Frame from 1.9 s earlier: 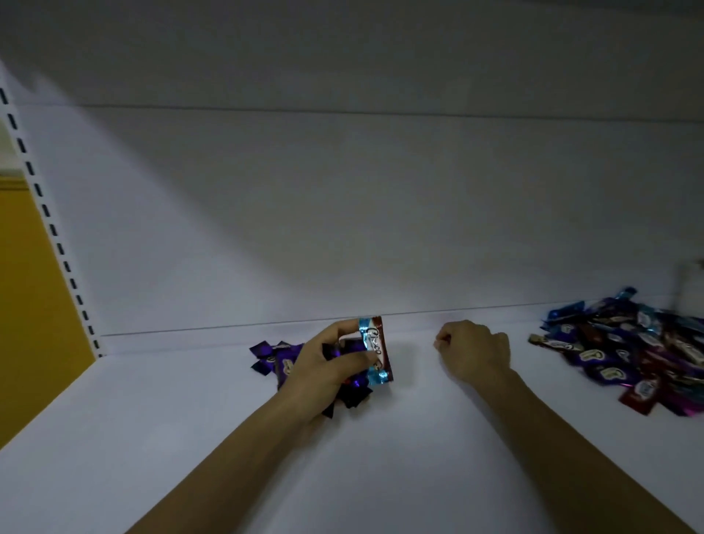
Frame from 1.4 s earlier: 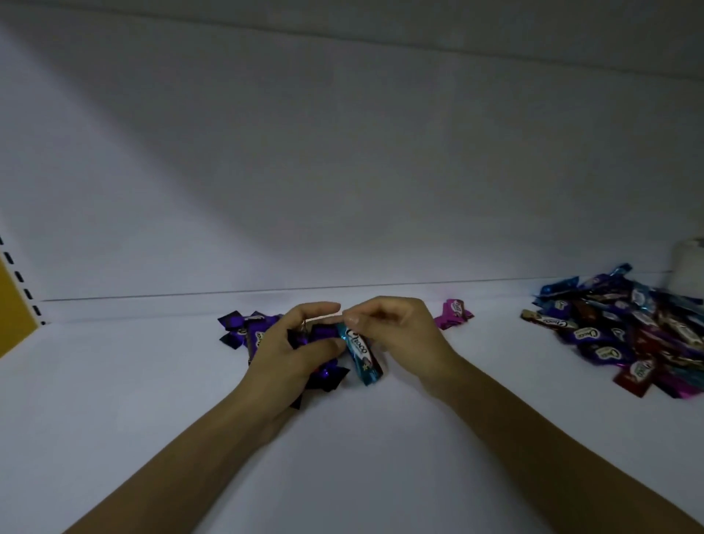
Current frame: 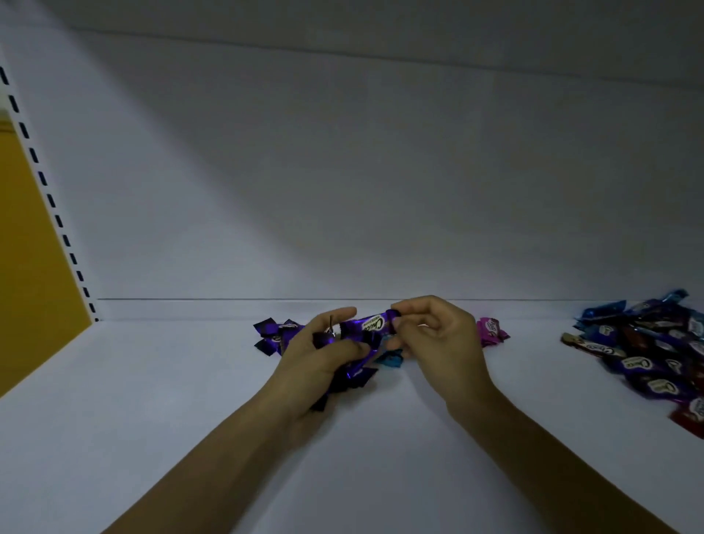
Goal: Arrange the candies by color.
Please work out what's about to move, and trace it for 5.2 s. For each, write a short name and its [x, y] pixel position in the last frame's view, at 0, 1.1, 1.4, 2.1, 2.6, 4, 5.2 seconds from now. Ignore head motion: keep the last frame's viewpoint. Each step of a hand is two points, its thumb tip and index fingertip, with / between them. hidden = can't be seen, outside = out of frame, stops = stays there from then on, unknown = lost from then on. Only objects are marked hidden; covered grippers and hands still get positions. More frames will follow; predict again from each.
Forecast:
bunch of mostly purple candies: [350, 361] [195, 331] [202, 342] [192, 343] [216, 330] [240, 338] [288, 364]
red candy: hidden hidden hidden hidden [231, 308] [294, 295] [315, 433]
gold and brown Choco candy: hidden hidden hidden hidden hidden [239, 307] [396, 372]
left hand: [364, 348]/[360, 311] [203, 305]/[215, 301] [213, 319]/[208, 305] [203, 310]/[224, 312] [223, 298]/[247, 311] [254, 328]/[256, 315] [308, 347]/[315, 323]
right hand: [398, 322]/[392, 312] [239, 304]/[242, 313] [240, 331]/[229, 321] [196, 335]/[216, 314] [242, 322]/[237, 326] [294, 272]/[290, 273] [379, 343]/[376, 346]

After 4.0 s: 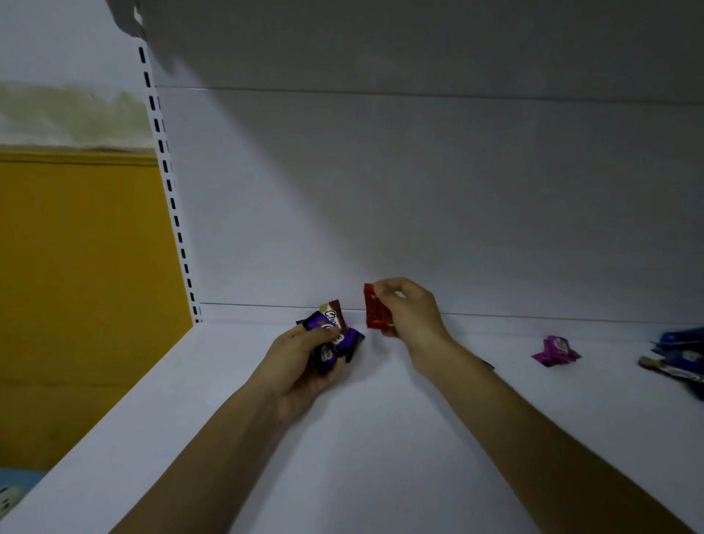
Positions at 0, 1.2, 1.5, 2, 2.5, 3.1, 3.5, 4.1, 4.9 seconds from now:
bunch of mostly purple candies: [330, 342] [377, 368] [390, 374] [376, 364] [387, 367] [282, 320] [326, 322] [309, 336] [315, 330]
red candy: [376, 306] [399, 433] stops
gold and brown Choco candy: [333, 315] [480, 380] [561, 432] hidden hidden hidden hidden hidden [566, 435]
purple candy: hidden [385, 357] [399, 365] [384, 356] [396, 361] [348, 310] hidden hidden hidden
purple candy: hidden hidden hidden hidden hidden [281, 313] [328, 314] [361, 309] hidden
left hand: [343, 334]/[343, 323] [396, 353]/[400, 333] [410, 365]/[413, 338] [392, 353]/[395, 331] [410, 370]/[407, 335] [301, 307]/[281, 298] [343, 320]/[334, 308] [317, 334]/[321, 305] [319, 311]/[324, 282]
right hand: [375, 285]/[373, 286] [460, 353]/[457, 357] [526, 410]/[522, 409] [453, 402]/[468, 396] [425, 354]/[413, 359] [361, 317]/[356, 321] [355, 286]/[353, 307] [374, 303]/[373, 300] [380, 327]/[377, 322]

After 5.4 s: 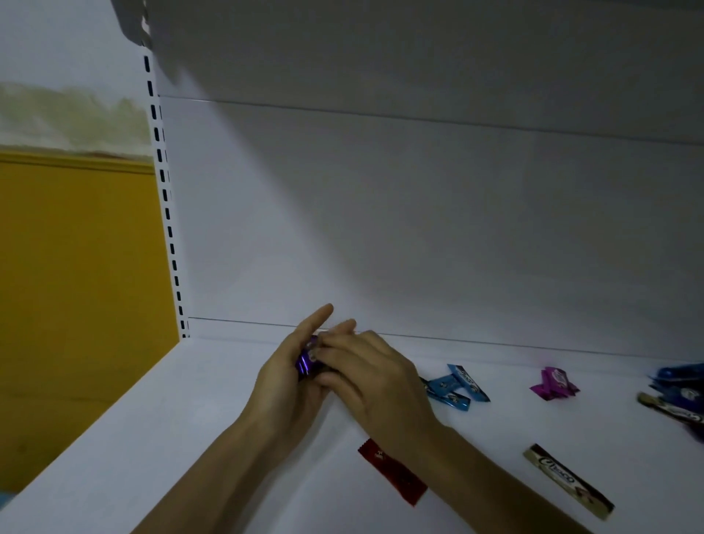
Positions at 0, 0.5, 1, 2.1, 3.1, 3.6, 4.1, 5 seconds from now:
bunch of mixed candies: hidden hidden hidden hidden outside outside [553, 360] [351, 430]
red candy: hidden hidden hidden hidden hidden hidden [612, 355] [436, 419]
pink Choco candy: hidden hidden hidden hidden hidden outside [570, 439] [395, 527]
gold Choco candy: hidden hidden hidden hidden hidden outside [545, 327] [323, 394]
blue Choco candy: hidden hidden hidden hidden hidden outside [553, 373] [354, 438]
left hand: [310, 330]/[337, 313] [345, 365]/[308, 303] [385, 387]/[374, 318] outside outside outside [550, 339]/[552, 333] [339, 405]/[339, 392]
right hand: [318, 368]/[312, 344] [355, 365]/[352, 358] [374, 379]/[365, 340] outside outside outside [580, 356]/[574, 357] [438, 400]/[434, 392]

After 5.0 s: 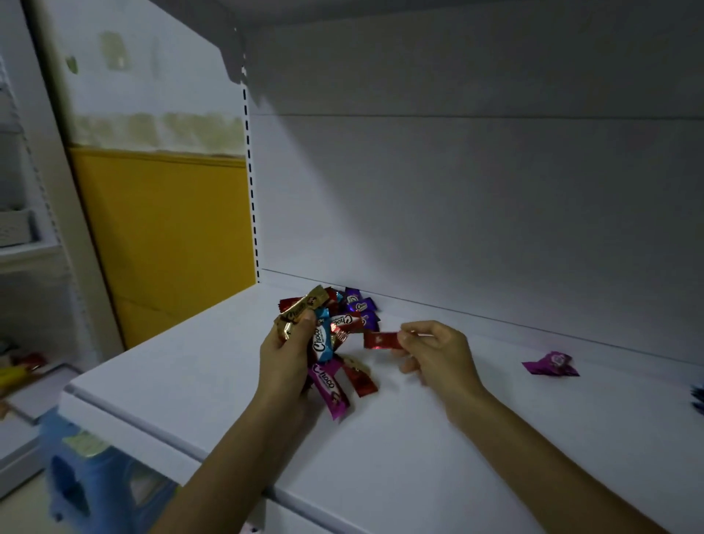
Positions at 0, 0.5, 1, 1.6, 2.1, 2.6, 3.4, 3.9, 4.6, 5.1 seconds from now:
bunch of mixed candies: [320, 331] [319, 338] [362, 322] [436, 313] [448, 334] [451, 338] [329, 307] [404, 347] [403, 340] [390, 345]
red candy: [384, 340] [355, 381] [358, 379] [362, 376] [362, 376] [362, 376] hidden hidden hidden hidden
gold Choco candy: hidden hidden [422, 340] [506, 398] stops
pink Choco candy: [329, 389] [327, 397] [368, 378] [451, 365] [564, 366] [566, 368] stops
red Choco candy: [348, 322] [347, 328] [388, 312] [463, 305] [477, 328] [493, 337] [360, 379] hidden hidden hidden
gold Choco candy: [305, 304] [302, 313] [351, 290] [430, 288] [441, 306] [450, 309] [323, 278] [414, 306] [483, 400] [483, 395]
blue candy: hidden hidden hidden hidden hidden hidden [359, 273] [392, 286] [440, 305] [425, 307]
blue Choco candy: [321, 337] [321, 345] [365, 325] [439, 319] [451, 340] [455, 341] [334, 309] [411, 352] [407, 342] [396, 346]
pink Choco candy: hidden hidden hidden hidden [457, 370] [459, 371] [337, 339] [406, 377] [404, 371] [394, 373]
left hand: [313, 313]/[318, 307] [313, 319]/[320, 313] [356, 296]/[360, 292] [436, 297]/[440, 291] [447, 316]/[449, 309] [457, 316]/[458, 308] [333, 284]/[339, 278] [416, 322]/[427, 313] [413, 315]/[417, 315] [404, 314]/[415, 309]
right hand: [400, 335]/[398, 329] [347, 348]/[355, 376] [430, 334]/[426, 335] [459, 360]/[460, 369] [569, 364]/[571, 364] [513, 339]/[504, 339] [370, 365]/[379, 365] [422, 304]/[425, 305] [484, 389]/[486, 380] [405, 302]/[408, 296]

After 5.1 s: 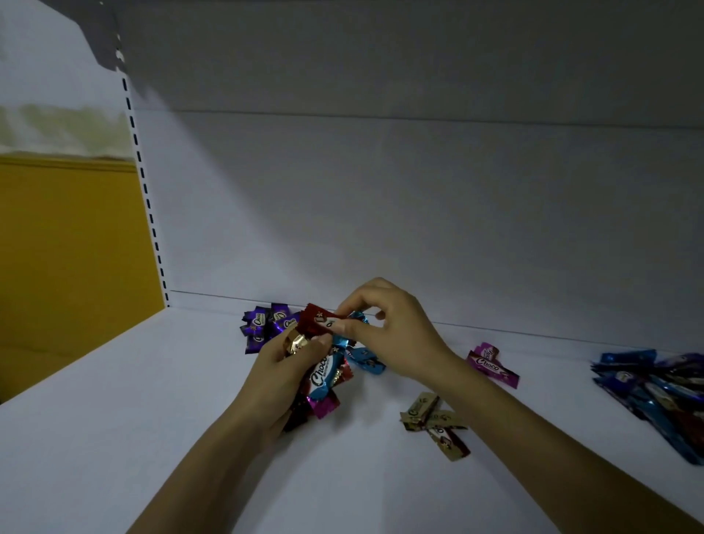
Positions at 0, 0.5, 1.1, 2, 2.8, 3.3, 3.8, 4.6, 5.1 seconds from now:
bunch of mixed candies: [317, 372] [250, 337] [239, 345] [305, 368] [310, 370] [312, 372] [271, 350] [311, 354] [311, 356]
red Choco candy: [321, 322] [350, 327] [294, 370] hidden hidden hidden hidden hidden hidden
blue candy: [352, 325] [255, 299] [238, 312] [388, 333] hidden hidden hidden hidden hidden
blue Choco candy: [323, 373] [245, 333] [232, 340] [311, 365] [336, 332] [363, 359] stops
red Choco candy: hidden hidden hidden [311, 328] [312, 334] [326, 337] [302, 388] hidden hidden
pink Choco candy: [323, 404] [257, 353] [252, 353] [310, 401] [316, 391] [314, 396] [280, 364] [342, 374] [450, 328]
gold Choco candy: hidden hidden hidden [282, 345] [294, 346] [300, 346] [263, 338] [326, 334] [320, 338]
left hand: [330, 335]/[342, 328] [244, 318]/[245, 302] [234, 332]/[234, 319] [311, 335]/[316, 311] [319, 339]/[323, 318] [325, 347]/[325, 331] [273, 323]/[270, 310] [334, 350]/[328, 321] [319, 347]/[321, 329]
right hand: [332, 321]/[334, 314] [354, 329]/[356, 327] [294, 369]/[296, 368] [400, 335]/[395, 332] [345, 350]/[346, 345] [366, 328]/[360, 331] [336, 385]/[335, 385] [337, 359]/[341, 356] [461, 322]/[457, 325]

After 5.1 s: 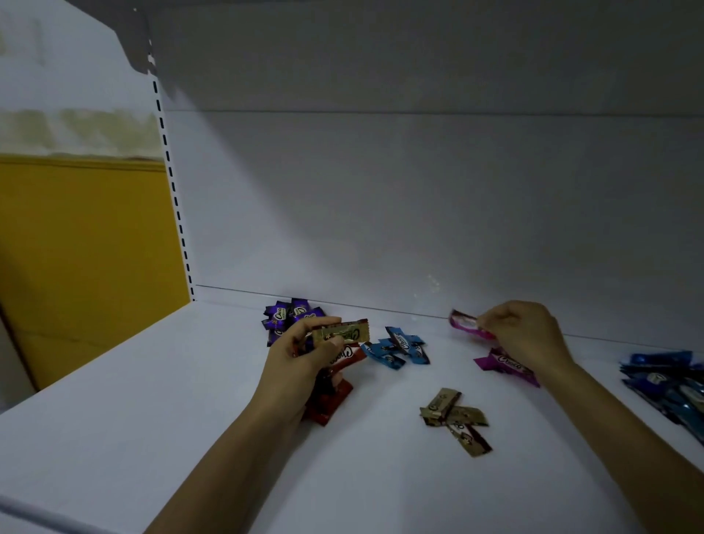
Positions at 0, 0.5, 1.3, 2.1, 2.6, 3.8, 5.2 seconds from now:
bunch of mixed candies: [332, 349] [339, 363] [338, 366] [306, 344] [308, 359] [265, 345] hidden
pink Choco candy: [471, 325] [482, 349] stops
gold Choco candy: [340, 333] [357, 342] [414, 418] [414, 418] [414, 418] [414, 418] hidden
red Choco candy: [347, 356] [361, 367] [369, 366] [356, 342] [325, 405] stops
purple candy: hidden hidden [360, 345] [322, 318] [320, 329] [273, 329] hidden
red candy: hidden hidden hidden hidden hidden [267, 355] [281, 350]
left hand: [340, 341]/[341, 322] [354, 352]/[358, 329] [366, 358]/[361, 324] [322, 323]/[318, 309] [317, 318]/[319, 312] [239, 310]/[275, 297] [250, 291]/[295, 278]
right hand: [482, 319]/[478, 322] [375, 326]/[376, 327] [366, 351]/[370, 357] [374, 332]/[379, 341] [333, 316]/[334, 328] [268, 335]/[265, 327] [272, 344]/[263, 334]

